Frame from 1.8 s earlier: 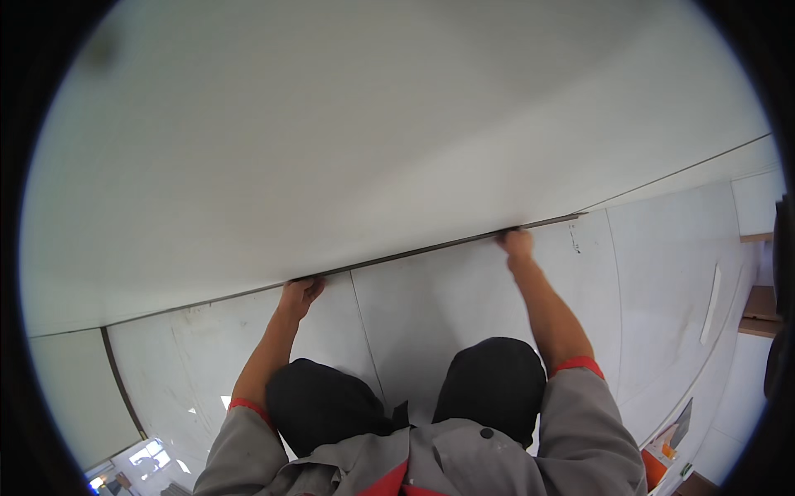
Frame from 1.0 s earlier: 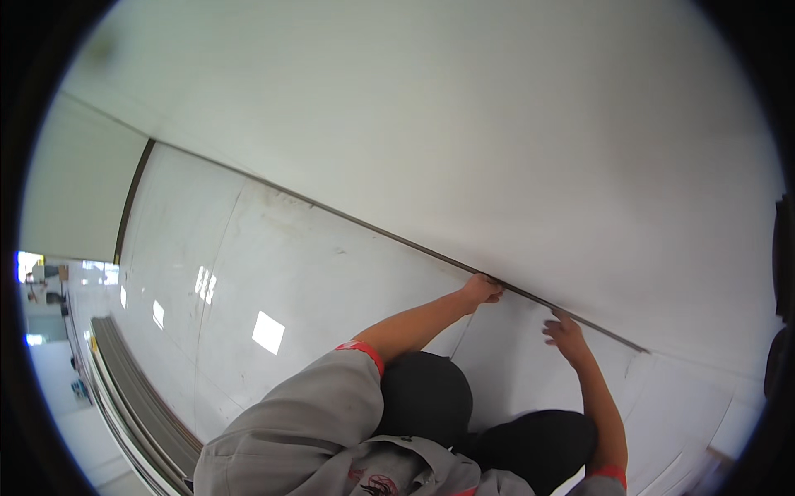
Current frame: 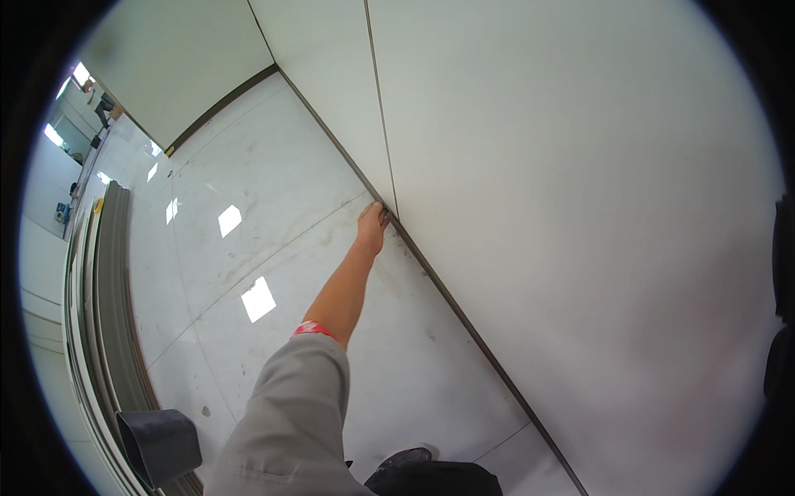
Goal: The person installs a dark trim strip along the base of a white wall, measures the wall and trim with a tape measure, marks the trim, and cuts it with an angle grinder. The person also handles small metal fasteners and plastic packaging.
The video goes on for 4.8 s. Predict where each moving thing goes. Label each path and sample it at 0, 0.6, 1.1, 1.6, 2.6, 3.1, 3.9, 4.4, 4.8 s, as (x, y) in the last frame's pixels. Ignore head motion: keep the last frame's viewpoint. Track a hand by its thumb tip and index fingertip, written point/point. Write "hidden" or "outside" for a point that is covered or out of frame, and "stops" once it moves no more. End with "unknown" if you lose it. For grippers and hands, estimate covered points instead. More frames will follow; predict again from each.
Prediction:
long dark trim strip: (457, 310) (477, 335) (506, 407) (563, 460) (546, 442) (556, 452) (484, 378) (460, 370) (474, 394)
left hand: (377, 205)/(383, 202) (398, 257)/(412, 259) (474, 374)/(482, 369) (503, 398)/(501, 398) (497, 392)/(503, 388) (502, 401)/(511, 394) (476, 398)/(473, 388) (461, 392)/(460, 381) (433, 338)/(436, 325)
right hand: outside outside (569, 494)/(573, 487) (593, 489)/(595, 483) (564, 464)/(563, 464) (591, 488)/(595, 482) (587, 486)/(588, 485) (574, 494)/(575, 487) outside

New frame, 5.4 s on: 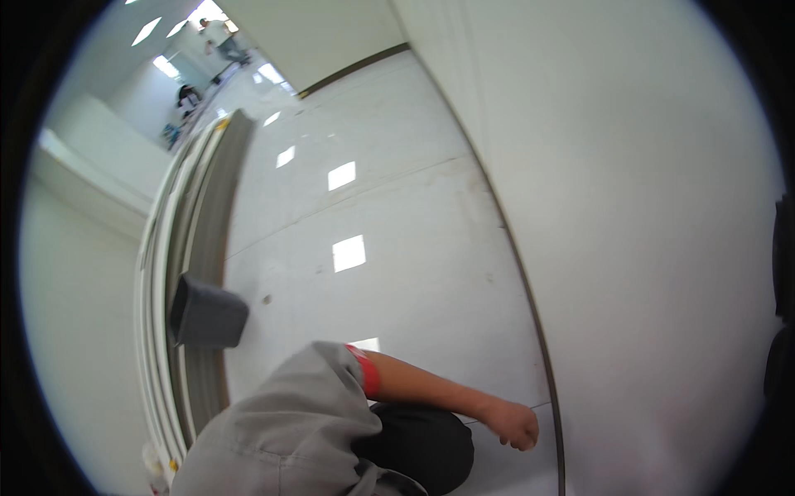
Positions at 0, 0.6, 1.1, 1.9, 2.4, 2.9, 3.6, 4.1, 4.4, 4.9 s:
left hand: (532, 446)/(529, 448) (338, 474)/(358, 458) (190, 345)/(192, 333) (176, 226)/(176, 233) (174, 135)/(177, 139) (204, 104)/(204, 105) (250, 44)/(251, 46) (267, 35)/(266, 38) (273, 25)/(273, 28) (270, 22)/(268, 25)
right hand: outside outside outside (282, 30)/(292, 33) (232, 54)/(238, 57) (247, 43)/(250, 45) (297, 25)/(299, 26) outside (334, 1)/(336, 2) (351, 14)/(353, 15)

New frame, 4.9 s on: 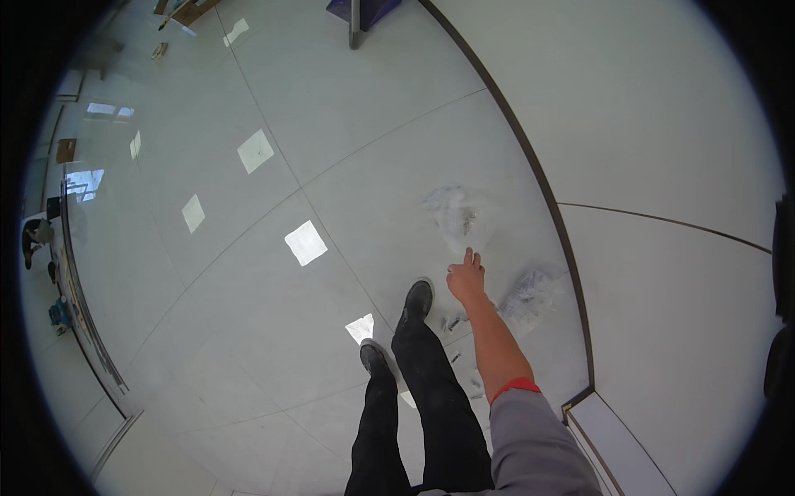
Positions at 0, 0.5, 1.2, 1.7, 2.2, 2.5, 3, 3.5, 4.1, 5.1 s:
clear plastic bag of metal fasteners: (457, 217) (463, 260) outside outside outside outside outside outside outside outside
left hand: outside (271, 487)/(271, 484) outside outside outside outside outside outside outside outside
right hand: (454, 277)/(453, 271) (461, 303)/(465, 299) outside outside outside outside outside outside outside outside

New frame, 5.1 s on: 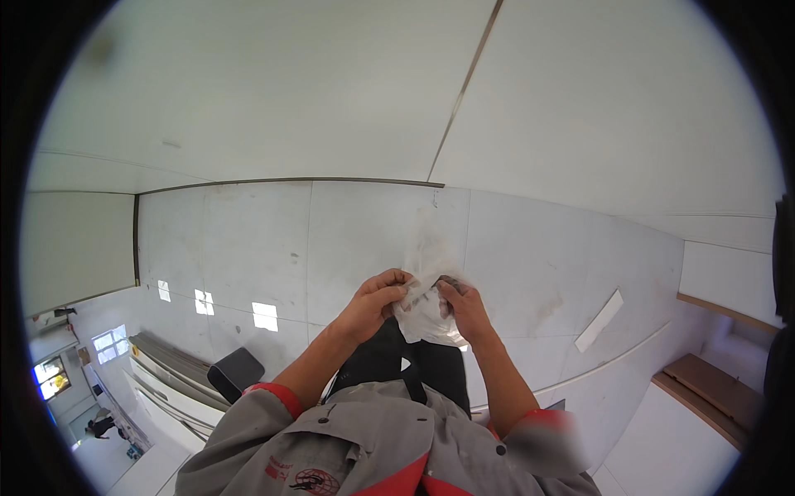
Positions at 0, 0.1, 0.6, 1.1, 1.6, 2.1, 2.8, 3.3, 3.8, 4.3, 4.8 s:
long dark trim strip: (286, 180) (286, 180) (286, 180) (286, 180) (286, 180) (286, 180) (286, 180) (286, 180) (286, 180) (286, 180) (323, 177)
clear plastic bag of metal fasteners: (426, 298) (419, 281) (351, 253) (351, 240) stops
small clear plastic wrapper: hidden hidden (470, 299) (458, 270) (437, 206) (456, 217) (483, 233) stops
small metal connector piece: hidden hidden hidden (434, 233) (439, 199) (437, 192) (443, 196) (434, 202) (432, 204) (434, 208) (449, 186)
left hand: (402, 287)/(413, 280) (396, 264)/(405, 259) (348, 259)/(344, 256) (431, 237)/(433, 238) (435, 203)/(435, 208) (437, 196)/(437, 198) (433, 197)/(434, 202) (426, 201)/(427, 199) (422, 202)/(422, 200) (432, 209)/(430, 206) (416, 182)/(415, 184)
right hand: (443, 282)/(436, 287) (439, 271)/(432, 274) (453, 263)/(451, 260) (440, 231)/(439, 233) (443, 202)/(445, 205) (439, 222)/(443, 221) (453, 198)/(453, 198) (442, 207)/(443, 204) (445, 199)/(442, 198) (437, 212)/(437, 210) (450, 189)/(452, 187)

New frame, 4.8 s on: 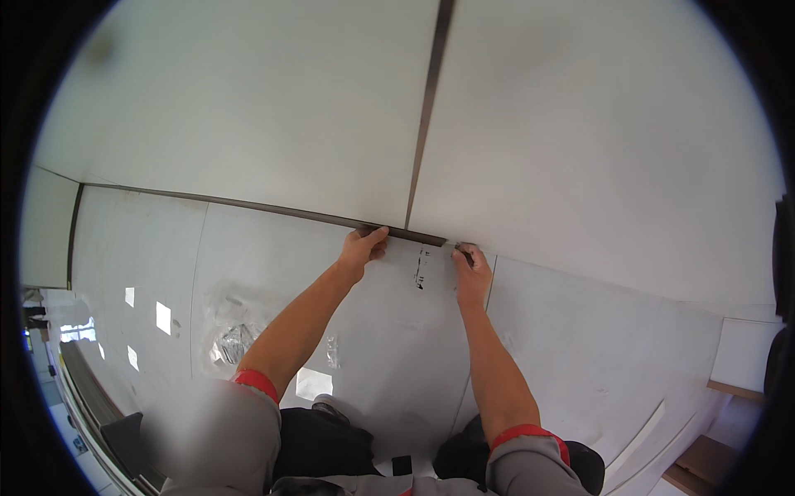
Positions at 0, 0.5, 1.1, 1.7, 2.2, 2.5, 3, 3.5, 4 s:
left hand: (386, 230)/(385, 233) (385, 228)/(384, 234) (388, 229)/(386, 235) (389, 228)/(386, 235) (388, 228)/(386, 235) (391, 230)/(386, 237) (428, 238)/(423, 243) stops

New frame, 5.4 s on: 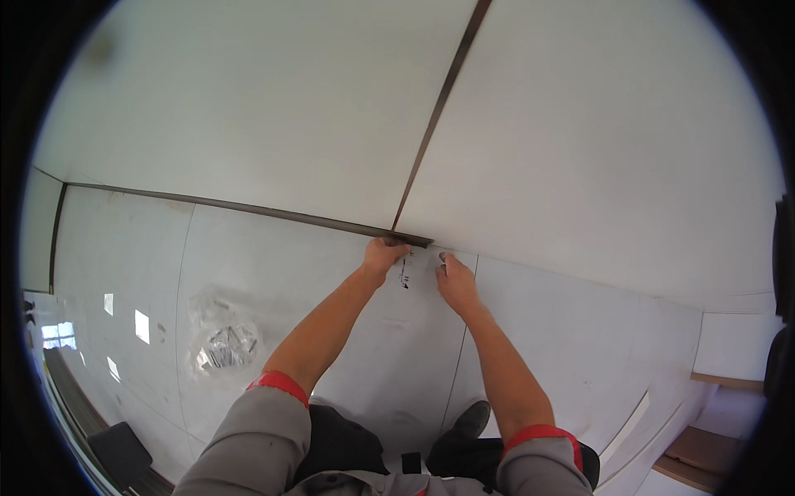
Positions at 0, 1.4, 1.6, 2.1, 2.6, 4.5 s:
left hand: (410, 247)/(406, 248) outside outside outside outside unknown
right hand: (440, 268)/(441, 257) (467, 417)/(461, 404) (480, 462)/(462, 448) outside outside outside

